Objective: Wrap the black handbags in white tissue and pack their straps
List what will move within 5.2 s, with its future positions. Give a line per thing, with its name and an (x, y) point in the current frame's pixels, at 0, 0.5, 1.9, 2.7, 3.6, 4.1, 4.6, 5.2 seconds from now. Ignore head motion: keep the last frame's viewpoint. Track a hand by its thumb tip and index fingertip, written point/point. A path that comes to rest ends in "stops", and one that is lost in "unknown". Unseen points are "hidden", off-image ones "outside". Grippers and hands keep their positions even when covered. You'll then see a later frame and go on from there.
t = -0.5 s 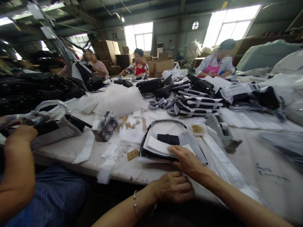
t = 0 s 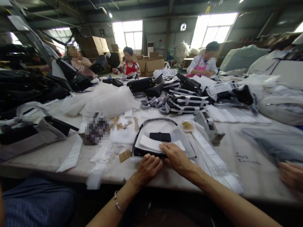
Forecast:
black handbag with white foam padding: (160, 143) (160, 143) (160, 143) (158, 141) (155, 140) stops
left hand: (159, 163)/(162, 161) (155, 157)/(160, 151) (162, 156)/(166, 148) (163, 149)/(165, 143) (158, 147)/(162, 141) (155, 148)/(162, 142) (155, 149)/(162, 143) (158, 150)/(163, 143)
right hand: (167, 156)/(159, 148) (167, 154)/(159, 147) (172, 158)/(166, 149) (170, 148)/(166, 145) (167, 146)/(166, 142) (185, 130)/(185, 129) (178, 118)/(177, 119) (182, 107)/(181, 108)

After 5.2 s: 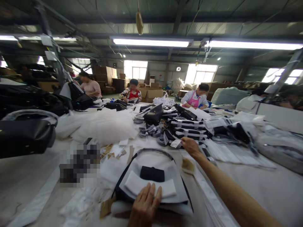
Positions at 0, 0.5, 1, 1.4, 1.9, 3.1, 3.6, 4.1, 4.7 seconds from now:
black handbag with white foam padding: (152, 183) (152, 188) (151, 187) (153, 187) (153, 186) (152, 187) (149, 182) (147, 177) (145, 177)
long white tissue strip: (177, 144) (211, 199) outside (176, 225) (171, 221) (170, 217) (163, 197) (158, 188) (153, 191)
left hand: (155, 202)/(161, 190) (156, 202)/(161, 192) (156, 201)/(162, 192) (157, 203)/(163, 194) (161, 203)/(163, 196) (161, 206)/(170, 195) (147, 195)/(159, 184) (141, 192)/(151, 179) (137, 192)/(149, 176)
right hand: (182, 141)/(181, 141) (228, 182)/(224, 183) outside (165, 164)/(166, 167) (167, 155)/(167, 156) (166, 163)/(164, 163) (178, 162)/(177, 162) unknown

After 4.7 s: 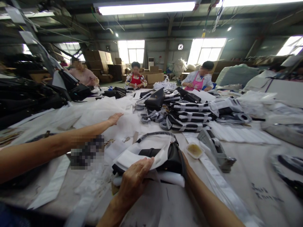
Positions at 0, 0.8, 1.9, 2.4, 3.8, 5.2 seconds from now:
black handbag with white foam padding: (149, 160) (152, 160) (154, 157) (149, 151) (156, 170) (159, 171)
long white tissue strip: (158, 172) (163, 169) (166, 158) (155, 149) (175, 185) (177, 181)
left hand: (142, 173)/(153, 160) (148, 170)/(155, 153) (151, 164)/(156, 147) (147, 160)/(145, 142) (165, 187)/(175, 178) (173, 192)/(178, 180)
right hand: (171, 145)/(168, 144) (181, 188)/(182, 186) (182, 163)/(183, 155) (170, 155)/(173, 156) (175, 199)/(174, 199) (173, 160)/(174, 163)

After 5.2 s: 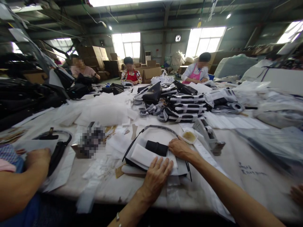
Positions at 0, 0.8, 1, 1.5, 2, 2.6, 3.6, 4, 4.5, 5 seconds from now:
long white tissue strip: (172, 163) (172, 154) (171, 157) stops
left hand: (168, 172)/(172, 162) (167, 168)/(173, 156) (170, 169)/(173, 159) (170, 161)/(172, 161) (171, 163)/(171, 162) (170, 165)/(171, 158) (170, 162)/(172, 158) (168, 160)/(170, 159) (172, 164)/(171, 162) (170, 165)/(171, 165)
right hand: (169, 147)/(170, 150) (173, 151)/(169, 150) (183, 181)/(176, 176) (179, 187)/(174, 189) (177, 191)/(173, 192) (182, 184)/(173, 183) (183, 166)/(175, 158) (180, 165)/(175, 157) (173, 159)/(172, 161) (179, 176)/(175, 180)

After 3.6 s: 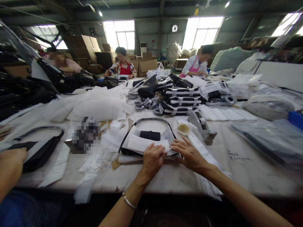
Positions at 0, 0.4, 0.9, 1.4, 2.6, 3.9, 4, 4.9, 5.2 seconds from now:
left hand: (165, 152)/(167, 149) (163, 151)/(165, 150) (167, 154)/(166, 153) (164, 155)/(166, 156) (164, 154)/(168, 153) (166, 157)/(171, 151) stops
right hand: (177, 156)/(170, 149) (175, 155)/(169, 148) (168, 149)/(167, 151) (172, 165)/(169, 168) (164, 145)/(164, 147) (206, 125)/(207, 129) (206, 125)/(207, 128) (199, 139)/(200, 143) (168, 146)/(168, 147)

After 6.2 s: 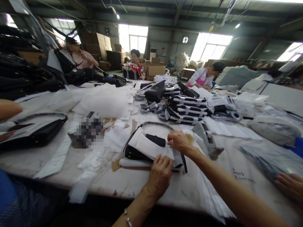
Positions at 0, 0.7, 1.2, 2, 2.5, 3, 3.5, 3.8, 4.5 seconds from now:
long white tissue strip: (169, 151) (170, 144) (169, 148) (173, 150) (173, 150) (173, 151) (173, 149) (172, 151) (174, 146)
left hand: (170, 167)/(175, 160) (156, 156)/(157, 151) (145, 160)/(147, 153) (147, 141)/(146, 142) (145, 151)/(148, 145) (141, 164)/(147, 158) (140, 162)/(144, 156) (140, 165)/(147, 157) (139, 160)/(147, 151)
right hand: (168, 141)/(168, 140) (157, 154)/(153, 147) (154, 165)/(151, 151) (147, 165)/(146, 152) (147, 164)/(146, 152) (148, 171)/(146, 153) (148, 166)/(146, 153) (154, 161)/(146, 153) (149, 158)/(147, 150)

